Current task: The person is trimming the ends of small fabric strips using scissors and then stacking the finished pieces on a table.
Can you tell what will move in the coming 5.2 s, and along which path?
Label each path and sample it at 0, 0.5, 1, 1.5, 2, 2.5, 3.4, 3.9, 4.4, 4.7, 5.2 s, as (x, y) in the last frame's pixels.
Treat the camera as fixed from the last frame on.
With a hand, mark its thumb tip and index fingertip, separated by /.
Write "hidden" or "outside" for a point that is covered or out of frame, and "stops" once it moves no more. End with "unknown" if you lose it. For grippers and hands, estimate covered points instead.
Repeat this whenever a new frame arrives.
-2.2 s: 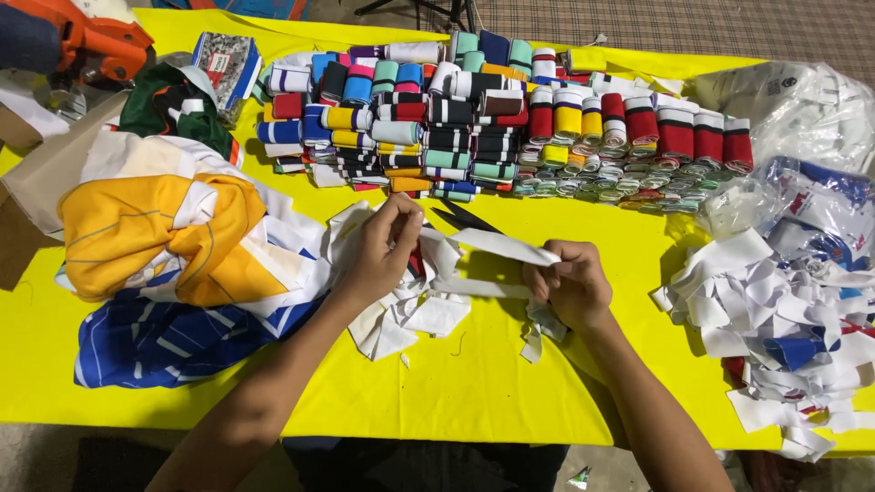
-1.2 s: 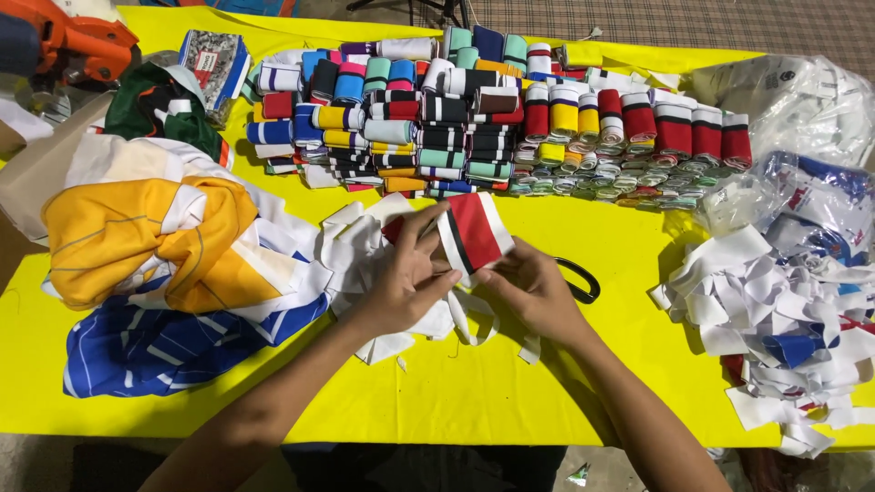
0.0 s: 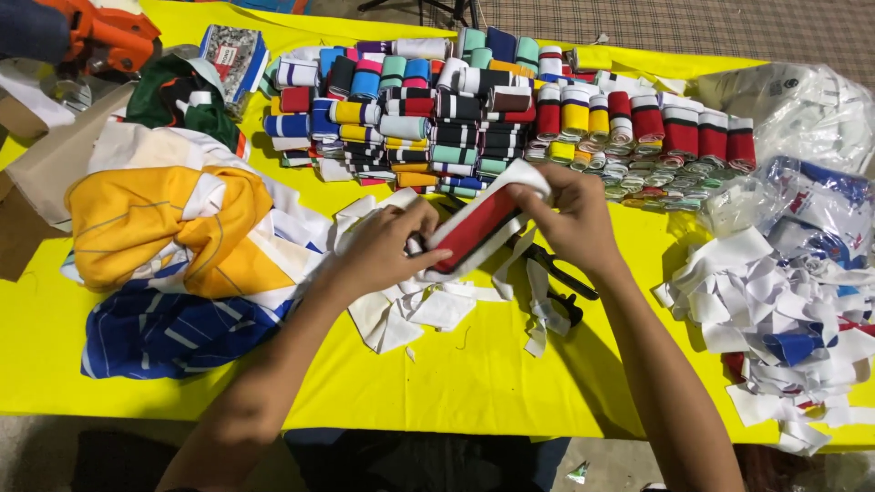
large black scissors with cloth-wrapped handle: (539, 257) (539, 257) (539, 257) (507, 237) (523, 219) (466, 255) (484, 218) (516, 221) (517, 242) (511, 260) (509, 269)
red, black and white striped fabric strip: (479, 224) (471, 246) (457, 266) (436, 254) (422, 248) (449, 285) (430, 250) (426, 245) (414, 241) (401, 225) (417, 244)
left hand: (447, 258)/(433, 234) (439, 314)/(424, 285) (471, 262)/(482, 242) (444, 234)/(449, 216) (426, 217)/(431, 204) (461, 247)/(471, 258) (425, 217)/(435, 204) (433, 223)/(429, 193) (417, 208)/(419, 181) (408, 198)/(411, 178) (434, 240)/(432, 190)
right hand: (516, 191)/(511, 185) (501, 205)/(496, 200) (487, 219)/(489, 213) (504, 254)/(511, 230) (518, 235)/(528, 215) (465, 267)/(469, 245) (481, 283)/(496, 247) (486, 293)/(503, 279) (546, 304)/(536, 301) (552, 318)/(529, 299) (547, 322)/(545, 321)

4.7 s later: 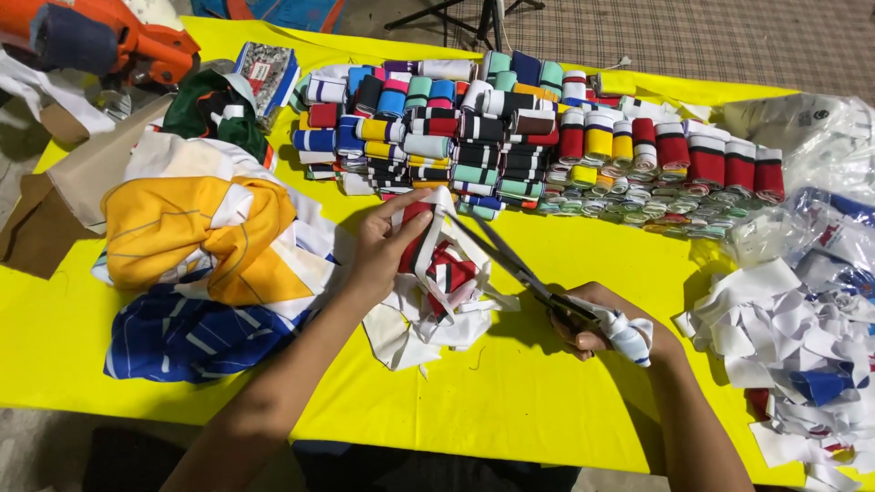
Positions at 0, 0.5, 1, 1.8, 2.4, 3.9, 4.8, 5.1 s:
red, black and white striped fabric strip: (422, 242) (438, 261) (441, 262) (437, 256) (446, 262) stops
left hand: (431, 216)/(434, 196) (455, 258)/(455, 209) (454, 244)/(435, 203) (445, 241)/(444, 209) (452, 268)/(455, 224) (457, 280)/(462, 218) stops
right hand: (571, 342)/(547, 321) (566, 346)/(563, 344) (566, 341)/(558, 342) (576, 336)/(571, 341) (566, 342)/(573, 343) (556, 337)/(575, 348) (546, 338)/(569, 351) (545, 335)/(565, 348)

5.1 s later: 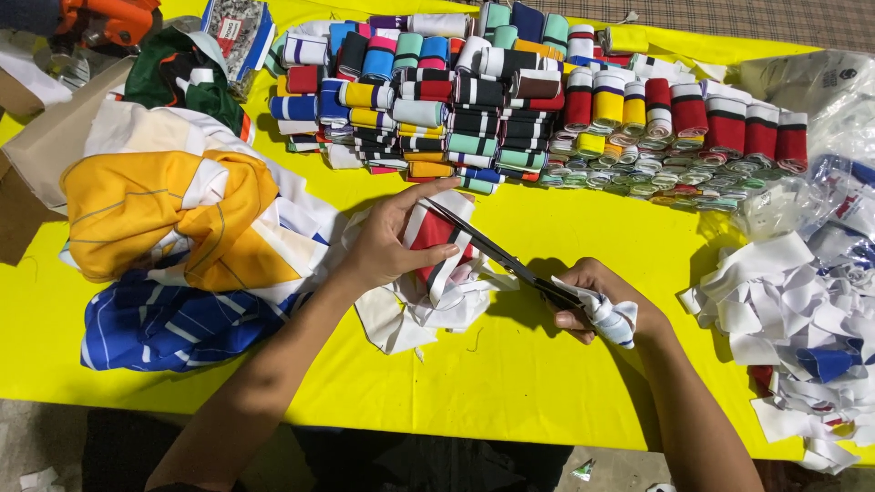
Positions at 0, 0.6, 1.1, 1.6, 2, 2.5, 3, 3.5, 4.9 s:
large black scissors with cloth-wrapped handle: (521, 271) (517, 269) (516, 271) (515, 270) (515, 266) (511, 257) (506, 259) stops
left hand: (457, 259)/(458, 187) (455, 257)/(457, 182) (458, 259)/(458, 182) (462, 260)/(462, 180) (461, 252)/(458, 176) (436, 209)/(419, 181) (439, 212)/(420, 178) (441, 214)/(431, 193) (441, 214)/(434, 201)
right hand: (545, 317)/(565, 330) (543, 320)/(565, 332) (542, 319)/(565, 333) (539, 320)/(564, 332) (540, 318)/(565, 330) (534, 303)/(555, 321) (527, 313)/(548, 328) stops

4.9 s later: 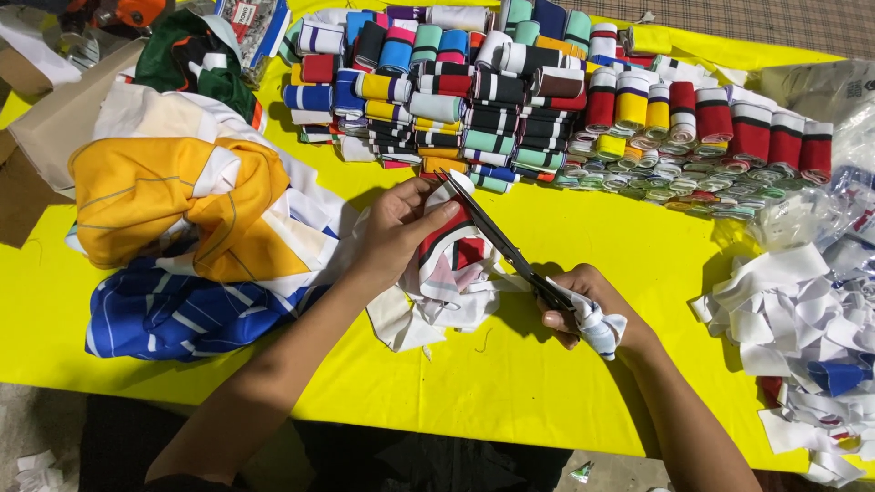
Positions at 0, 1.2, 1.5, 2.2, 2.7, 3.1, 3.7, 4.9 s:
large black scissors with cloth-wrapped handle: (517, 260) (527, 256) (535, 250) (550, 251) (535, 250) (556, 318) stops
red, black and white striped fabric strip: (447, 230) (453, 211) (461, 207) (447, 221) (457, 267) (490, 291) (493, 256) (462, 248)
left hand: (456, 213)/(449, 199) (464, 224)/(425, 162) (455, 219)/(446, 190) (455, 232)/(462, 207) (565, 367)/(569, 319) (526, 318)/(545, 277) (465, 308)/(472, 303) (457, 262)/(404, 182)
right hand: (533, 313)/(556, 330) (546, 306)/(565, 326) (562, 304)/(566, 322) (589, 309)/(587, 279) (565, 319)/(576, 274) (554, 299)/(549, 271) (480, 227)/(489, 230) (485, 255)/(479, 251)

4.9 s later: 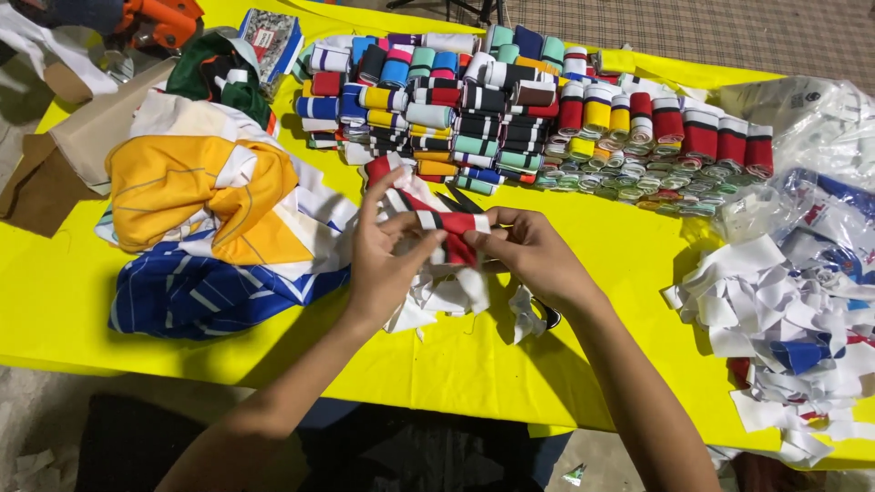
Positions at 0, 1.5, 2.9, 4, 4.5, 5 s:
large black scissors with cloth-wrapped handle: (530, 292) (530, 292) (474, 237) (513, 251) (493, 270) (494, 275)
red, black and white striped fabric strip: (448, 231) (463, 215) (413, 198) (431, 198) (414, 175) (414, 167)
left hand: (443, 240)/(397, 171) (459, 242)/(471, 179) (465, 227)/(473, 236) (436, 208)/(443, 174) (421, 183)/(417, 150) (421, 177)/(412, 137)
right hand: (469, 238)/(465, 237) (493, 216)/(489, 205) (471, 248)/(480, 227) (494, 317)/(503, 305) (521, 326)/(499, 312) (527, 318)/(513, 331)

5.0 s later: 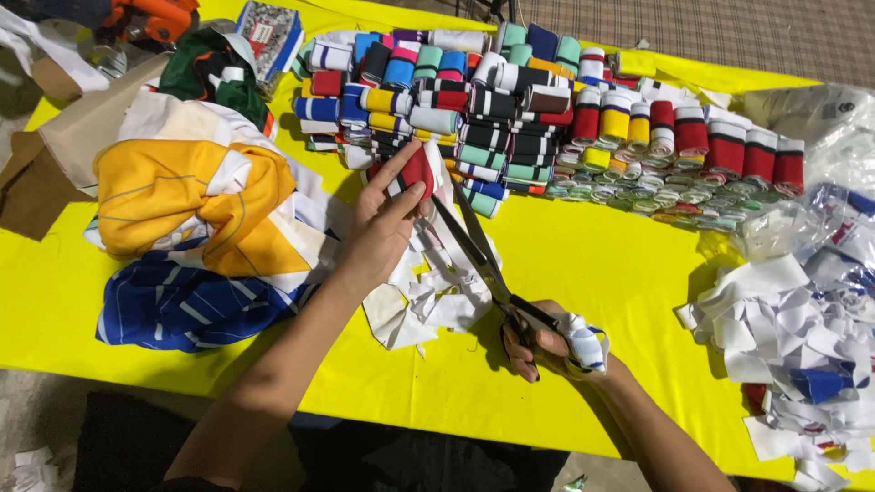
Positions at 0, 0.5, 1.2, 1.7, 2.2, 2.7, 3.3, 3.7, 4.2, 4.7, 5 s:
red, black and white striped fabric strip: (416, 174) (420, 173) (423, 185) (429, 195) stops
left hand: (423, 185)/(415, 140) (430, 192)/(418, 147) (438, 204)/(422, 149) (449, 218)/(433, 158) (452, 221)/(435, 157) (453, 223)/(437, 158) stops
right hand: (532, 335)/(516, 346) (525, 344)/(514, 346) (514, 344)/(516, 345) (509, 341)/(514, 342) (502, 338)/(513, 346) (502, 337)/(515, 347) (500, 334)/(508, 343) (499, 340)/(504, 334) (506, 341)/(517, 349) (497, 331)/(510, 347) (501, 333)/(507, 334)

